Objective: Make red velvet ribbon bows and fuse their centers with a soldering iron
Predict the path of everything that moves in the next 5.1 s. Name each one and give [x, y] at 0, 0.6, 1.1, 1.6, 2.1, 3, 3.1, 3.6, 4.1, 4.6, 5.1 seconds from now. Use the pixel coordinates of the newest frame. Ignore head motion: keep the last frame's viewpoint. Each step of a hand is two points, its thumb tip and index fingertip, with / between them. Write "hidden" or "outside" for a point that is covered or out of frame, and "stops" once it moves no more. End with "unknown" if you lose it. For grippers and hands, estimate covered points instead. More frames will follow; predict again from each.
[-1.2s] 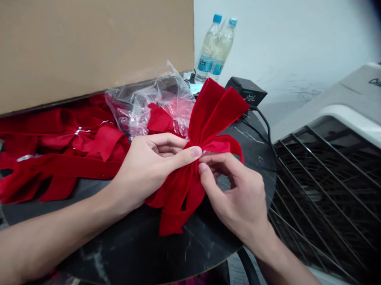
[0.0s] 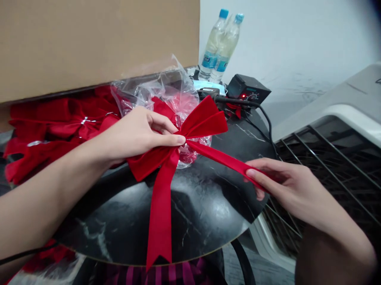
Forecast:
red velvet bow with long tails: [180, 144] [182, 158] [193, 155] [203, 159] [202, 156] [197, 156] [196, 155] [200, 153] [198, 147] [197, 144] [192, 143]
black soldering iron: [229, 100] [229, 100] [229, 100] [229, 100] [229, 100] [229, 100] [229, 100] [229, 100] [229, 100] [234, 100] [292, 118]
left hand: [185, 141]/[182, 143] [186, 156]/[182, 162] [201, 158]/[188, 132] [204, 157]/[201, 160] [203, 156]/[199, 148] [202, 150]/[187, 137] [201, 150]/[186, 137] [203, 153]/[198, 145] [200, 145]/[200, 145] [198, 145]/[197, 145] [194, 144]/[194, 143]
right hand: [245, 174]/[239, 173] [246, 177]/[243, 175] [200, 166]/[194, 168] [214, 163]/[213, 168] [218, 163]/[211, 158] [208, 160]/[207, 160] [212, 159]/[208, 157] [204, 162]/[202, 169] [236, 118]/[234, 129] [220, 100]/[224, 96] [297, 112]/[301, 113]

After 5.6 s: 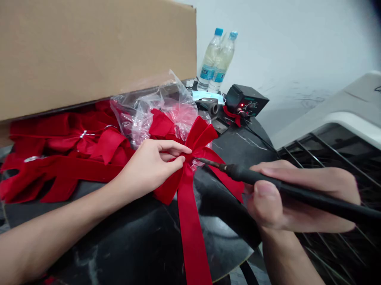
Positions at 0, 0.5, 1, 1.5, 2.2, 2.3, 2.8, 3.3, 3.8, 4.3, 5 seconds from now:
red velvet bow with long tails: [189, 158] [189, 160] [189, 160] [189, 160] [188, 161] [188, 161] [188, 161] [188, 160] [187, 155] [187, 152] [185, 148]
black soldering iron: hidden hidden [247, 178] [244, 176] [241, 183] [240, 183] [236, 181] [232, 183] [297, 133] [256, 101] [230, 105]
left hand: [190, 159]/[192, 155] [189, 160]/[194, 154] [188, 161]/[194, 155] [189, 161]/[194, 155] [188, 161]/[194, 155] [188, 161]/[194, 156] [188, 160]/[194, 155] [188, 160]/[194, 155] [186, 156]/[190, 150] [183, 155]/[189, 148] [181, 151]/[190, 144]
right hand: [251, 175]/[257, 170] [238, 171]/[241, 169] [233, 170]/[236, 169] [227, 171]/[233, 170] [229, 178]/[238, 176] [225, 181]/[236, 177] [223, 178]/[232, 178] [216, 177]/[223, 176] [304, 129]/[316, 135] [256, 97]/[263, 102] [218, 107]/[218, 106]

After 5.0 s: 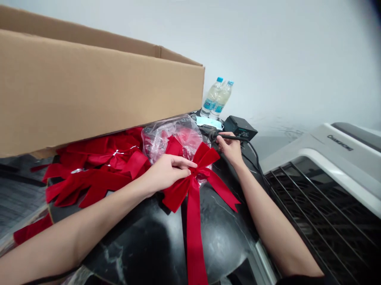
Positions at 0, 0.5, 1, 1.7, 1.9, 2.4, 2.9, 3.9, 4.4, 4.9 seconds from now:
red velvet bow with long tails: [195, 170] [193, 172] [192, 192] [192, 182] [191, 181] [194, 183] [200, 189] [188, 143] [188, 152] [206, 146]
black soldering iron: [227, 137] [243, 151] [243, 152] [244, 153] [243, 154] stops
left hand: [192, 173]/[197, 168] [190, 174]/[195, 168] [195, 191]/[193, 179] [193, 176]/[191, 172] [192, 176]/[190, 171] [191, 196]/[195, 172] [195, 200]/[194, 175] [179, 145]/[179, 140] [176, 138]/[184, 141] [185, 151]/[192, 147]
right hand: [218, 136]/[218, 134] [236, 148]/[236, 145] unknown

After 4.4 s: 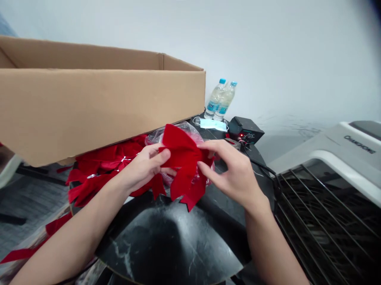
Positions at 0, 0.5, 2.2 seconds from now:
red velvet bow with long tails: [185, 161] [202, 154] outside
left hand: [172, 149]/[182, 149] [180, 161]/[189, 156] outside
right hand: [203, 161]/[198, 148] [203, 160]/[198, 151] [184, 163]/[178, 164]

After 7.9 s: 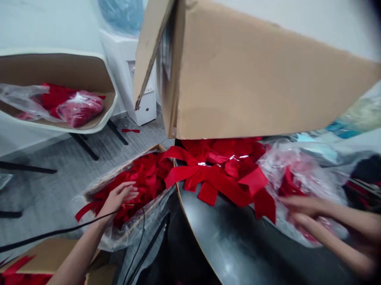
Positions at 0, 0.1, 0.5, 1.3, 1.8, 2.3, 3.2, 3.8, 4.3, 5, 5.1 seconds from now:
red velvet bow with silver tie: [202, 167] [202, 167] [202, 167] hidden hidden hidden [352, 226] [296, 248] [287, 262] outside [358, 283]
left hand: [135, 185]/[137, 183] [140, 179]/[142, 176] [170, 184]/[175, 184] unknown

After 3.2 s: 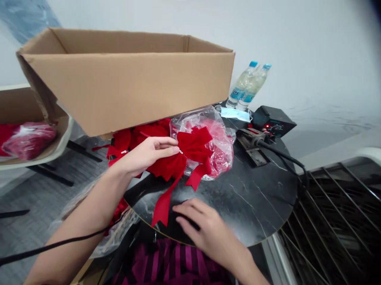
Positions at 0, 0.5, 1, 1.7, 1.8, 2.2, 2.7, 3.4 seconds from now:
red velvet bow with silver tie: [180, 153] [134, 171] [138, 181] [183, 181] [187, 180] [196, 177] [198, 171] [198, 171]
small red velvet strip: hidden hidden hidden [199, 143] [199, 143] [195, 144] [204, 136] [208, 135]
left hand: [179, 148]/[178, 144] [133, 171]/[133, 160] [138, 182]/[140, 172] [186, 185]/[187, 183] [189, 185]/[191, 182] [201, 174]/[202, 170] [205, 137]/[201, 135] [205, 143]/[206, 136]
right hand: [184, 215]/[176, 209] [159, 232]/[160, 223] outside [263, 65]/[258, 67] [245, 88]/[236, 89] [199, 143]/[193, 143] [206, 136]/[210, 136] [217, 138]/[217, 135]

